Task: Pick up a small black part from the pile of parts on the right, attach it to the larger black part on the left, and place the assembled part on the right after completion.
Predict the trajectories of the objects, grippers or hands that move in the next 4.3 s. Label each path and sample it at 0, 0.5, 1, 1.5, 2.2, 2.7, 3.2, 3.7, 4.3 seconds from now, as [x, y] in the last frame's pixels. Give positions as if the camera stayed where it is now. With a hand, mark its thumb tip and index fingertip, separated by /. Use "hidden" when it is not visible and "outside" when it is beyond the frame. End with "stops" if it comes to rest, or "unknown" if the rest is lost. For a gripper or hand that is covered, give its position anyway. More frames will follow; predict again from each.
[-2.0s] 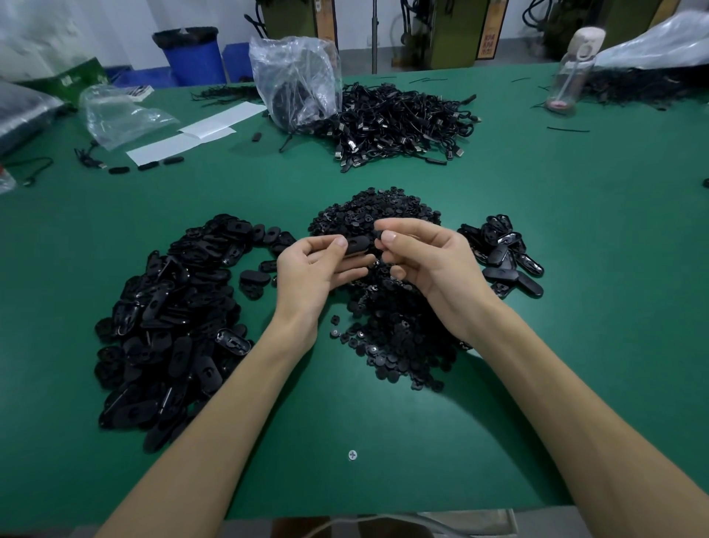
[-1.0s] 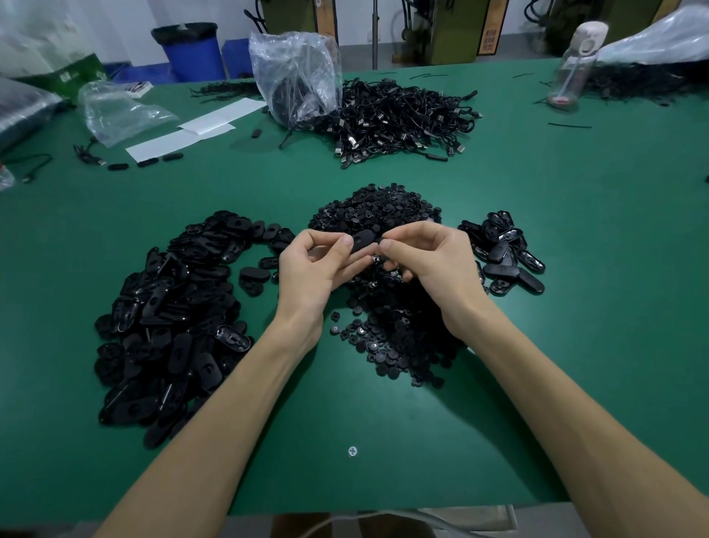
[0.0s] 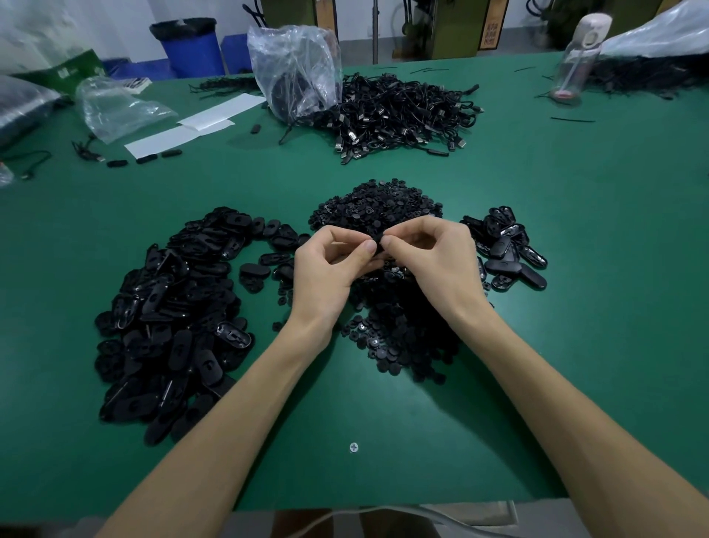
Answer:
left hand: [371, 247]/[366, 246] [372, 248]/[369, 243] [371, 248]/[366, 243] [360, 245]/[353, 238] [373, 255]/[367, 247] stops
right hand: [387, 238]/[387, 237] [385, 242]/[384, 240] [383, 244]/[383, 243] [380, 249]/[367, 234] [390, 233]/[383, 237] [378, 248]/[381, 243] [382, 245]/[380, 243] stops

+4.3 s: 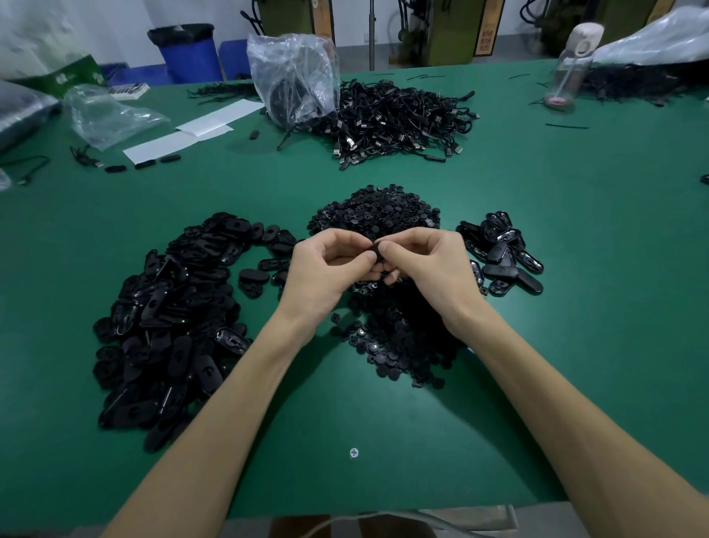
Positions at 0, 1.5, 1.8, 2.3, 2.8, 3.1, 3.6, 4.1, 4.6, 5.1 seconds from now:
black oval plastic shell: [376, 249] [478, 221] [486, 226] [499, 235] stops
black oval plastic shell: hidden hidden hidden [350, 244] [364, 254] [361, 250] [353, 249] [358, 247] [364, 250] [361, 244]
small black round button: hidden hidden hidden hidden [391, 241] [386, 235] [368, 244] [372, 237] [382, 237] [376, 238]
left hand: [369, 258]/[366, 251] [262, 249]/[264, 232] [266, 256]/[262, 254] [339, 245]/[348, 233] [352, 243]/[367, 263] [348, 243]/[362, 257] [342, 240]/[363, 256] [344, 235]/[359, 254] [350, 233]/[359, 258] [345, 229]/[358, 259]
right hand: [384, 248]/[379, 249] [494, 208]/[485, 202] [514, 226]/[519, 213] [375, 266]/[380, 260] [398, 236]/[395, 241] [391, 238]/[392, 230] [373, 251]/[370, 240] [378, 246]/[377, 233] [386, 239]/[387, 238] [381, 243]/[382, 240]

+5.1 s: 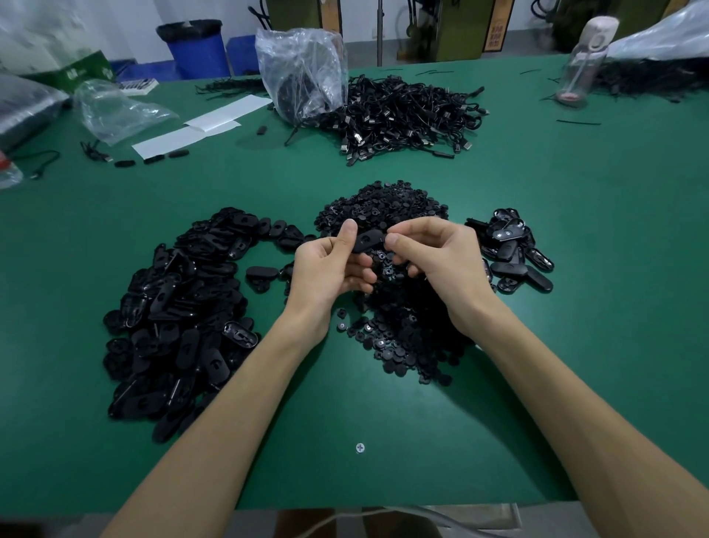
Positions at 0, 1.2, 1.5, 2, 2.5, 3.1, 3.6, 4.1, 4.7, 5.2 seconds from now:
black oval plastic shell: [369, 240] [380, 230] [388, 242] [385, 242] [379, 243] [384, 243] [473, 219] [487, 224] [505, 232] [505, 232]
black oval plastic shell: hidden hidden hidden hidden hidden hidden hidden hidden [387, 248] [367, 241]
small black round button: hidden hidden hidden hidden hidden hidden hidden hidden [404, 240] [399, 224]
left hand: [353, 225]/[366, 254] [370, 237]/[374, 245] [383, 249]/[384, 259] [382, 247]/[383, 257] [378, 256]/[387, 261] [379, 252]/[384, 253] [253, 228]/[259, 207] [222, 243]/[231, 218] [392, 244]/[385, 227] [370, 233]/[359, 225]
right hand: [389, 239]/[390, 236] [400, 232]/[383, 208] [400, 230]/[392, 228] [397, 231]/[391, 231] [390, 236]/[387, 234] [397, 233]/[392, 231] [485, 203]/[482, 201] [418, 239]/[425, 225] [409, 240]/[408, 239] [405, 229]/[400, 223]

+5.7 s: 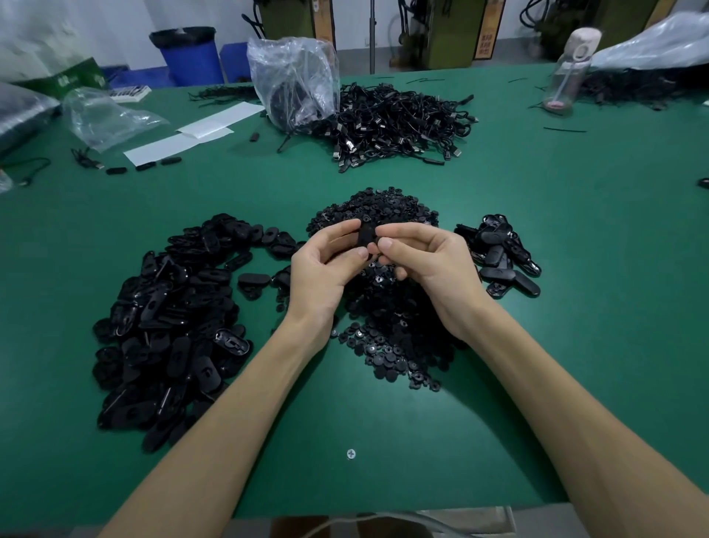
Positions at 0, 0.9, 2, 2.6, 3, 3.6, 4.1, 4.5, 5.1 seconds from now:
black oval plastic shell: [367, 234] [374, 238] [374, 241] [379, 247] [374, 250] [381, 248] [469, 235] hidden hidden
left hand: [365, 253]/[357, 226] [371, 257]/[366, 229] [371, 253]/[368, 240] [377, 258]/[377, 248] [372, 263]/[374, 250] [378, 259]/[378, 243] [247, 253]/[256, 238] [229, 252]/[225, 257] [346, 229]/[368, 239]
right hand: [383, 245]/[379, 233] [393, 240]/[394, 233] [385, 250]/[377, 245] [387, 240]/[383, 238] [380, 246]/[380, 246] [389, 240]/[387, 240] [487, 218]/[483, 218] [391, 258]/[399, 246] [393, 248]/[390, 250]

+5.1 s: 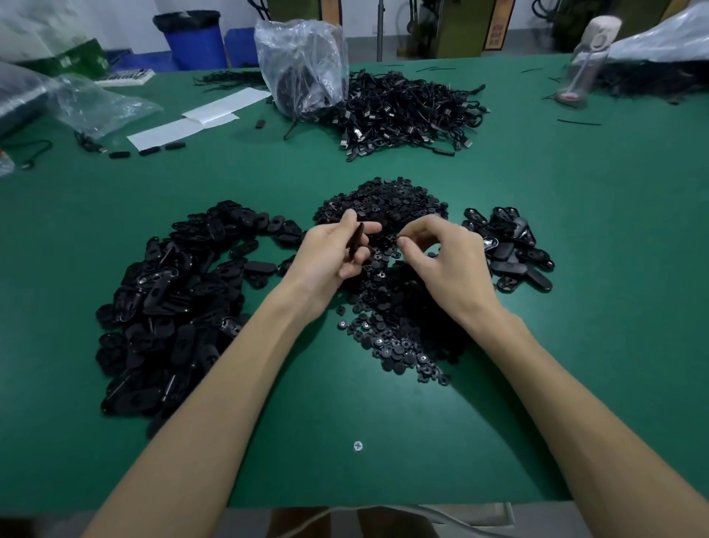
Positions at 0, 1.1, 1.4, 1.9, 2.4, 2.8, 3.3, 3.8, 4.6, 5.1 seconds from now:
black oval plastic shell: [356, 240] [364, 230] [370, 229] [383, 229] [386, 227] [391, 233] [391, 240] [391, 238] [387, 235] [381, 233]
small black round button: [398, 237] [404, 221] [409, 213] [399, 220] [400, 222] [405, 223] hidden hidden hidden hidden
left hand: [355, 218]/[376, 229] [374, 232]/[377, 224] [379, 234]/[393, 239] [386, 235]/[398, 238] [384, 234]/[385, 240] [381, 235]/[393, 248] [387, 240]/[396, 248] [387, 240]/[395, 245] [381, 237]/[388, 244] [381, 238]/[379, 246]
right hand: [403, 238]/[400, 240] [412, 223]/[407, 220] [413, 216]/[409, 216] [408, 221]/[404, 216] [407, 225]/[402, 221] [413, 226]/[408, 224] [402, 234]/[398, 230] [403, 231]/[398, 229] [398, 230]/[395, 230] [396, 239]/[386, 230]

